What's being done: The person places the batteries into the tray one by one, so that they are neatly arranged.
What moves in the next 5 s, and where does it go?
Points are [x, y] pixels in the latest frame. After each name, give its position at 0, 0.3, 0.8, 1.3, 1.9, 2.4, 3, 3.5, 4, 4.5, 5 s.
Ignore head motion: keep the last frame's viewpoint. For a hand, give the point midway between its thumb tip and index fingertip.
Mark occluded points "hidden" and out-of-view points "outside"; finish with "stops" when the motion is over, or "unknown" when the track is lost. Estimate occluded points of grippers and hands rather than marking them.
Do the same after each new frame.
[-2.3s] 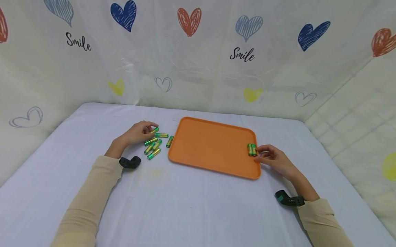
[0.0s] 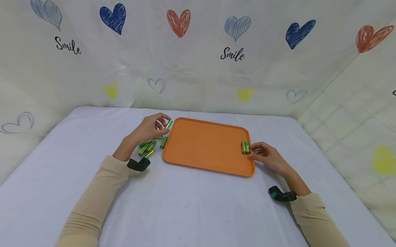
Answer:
green and gold battery: [168, 125] [177, 126] [191, 127] [206, 132] [217, 137] [224, 138] [234, 142] [239, 145] stops
left hand: [174, 127] [182, 127] [197, 129] [213, 135] [224, 140] [231, 141] [241, 143] [247, 146] stops

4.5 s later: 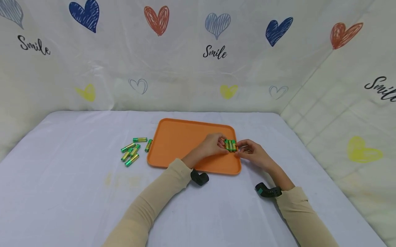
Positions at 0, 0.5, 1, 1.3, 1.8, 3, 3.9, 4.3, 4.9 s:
left hand: [233, 146] [231, 146] [224, 148] [219, 146] [211, 143] [173, 132] [142, 139] [135, 142] [133, 148]

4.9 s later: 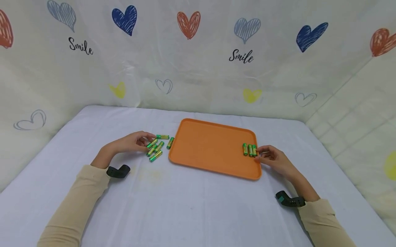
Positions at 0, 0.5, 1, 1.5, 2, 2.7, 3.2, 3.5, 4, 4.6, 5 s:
green and gold battery: [152, 143] [151, 144] [151, 141] [156, 137] [167, 135] [183, 134] [198, 134] [206, 136] [218, 137] [232, 139] [239, 141]
left hand: [156, 145] [155, 144] [157, 142] [161, 139] [172, 138] [189, 136] [204, 136] [212, 138] [224, 140] [238, 142] [246, 143]

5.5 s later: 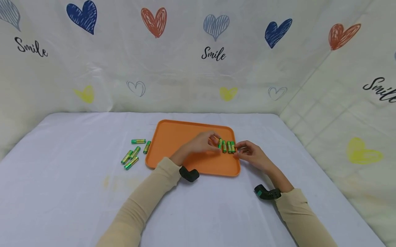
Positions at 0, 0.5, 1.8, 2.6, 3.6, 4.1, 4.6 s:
left hand: [226, 145] [228, 146] [226, 148] [224, 148] [203, 150] [195, 149] [184, 145]

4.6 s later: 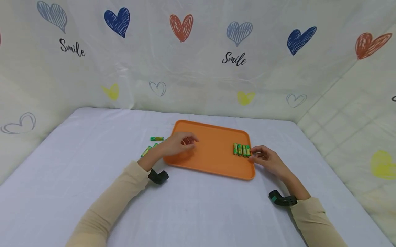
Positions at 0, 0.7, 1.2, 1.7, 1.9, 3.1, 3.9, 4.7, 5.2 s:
green and gold battery: [146, 152] [146, 152] [146, 152] [146, 152] [146, 152] [144, 151] [145, 146] [152, 144] [162, 141]
left hand: [201, 145] [181, 142] [161, 143] [151, 149] [150, 153] [150, 152] [151, 147] [158, 145] [167, 143]

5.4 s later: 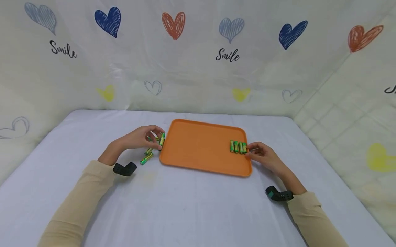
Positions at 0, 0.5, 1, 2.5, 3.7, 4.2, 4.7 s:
green and gold battery: [162, 139] [173, 136] [187, 138] [223, 143] [230, 146] stops
left hand: [167, 141] [178, 138] [192, 140] [228, 146] [237, 149] [238, 146] [236, 145]

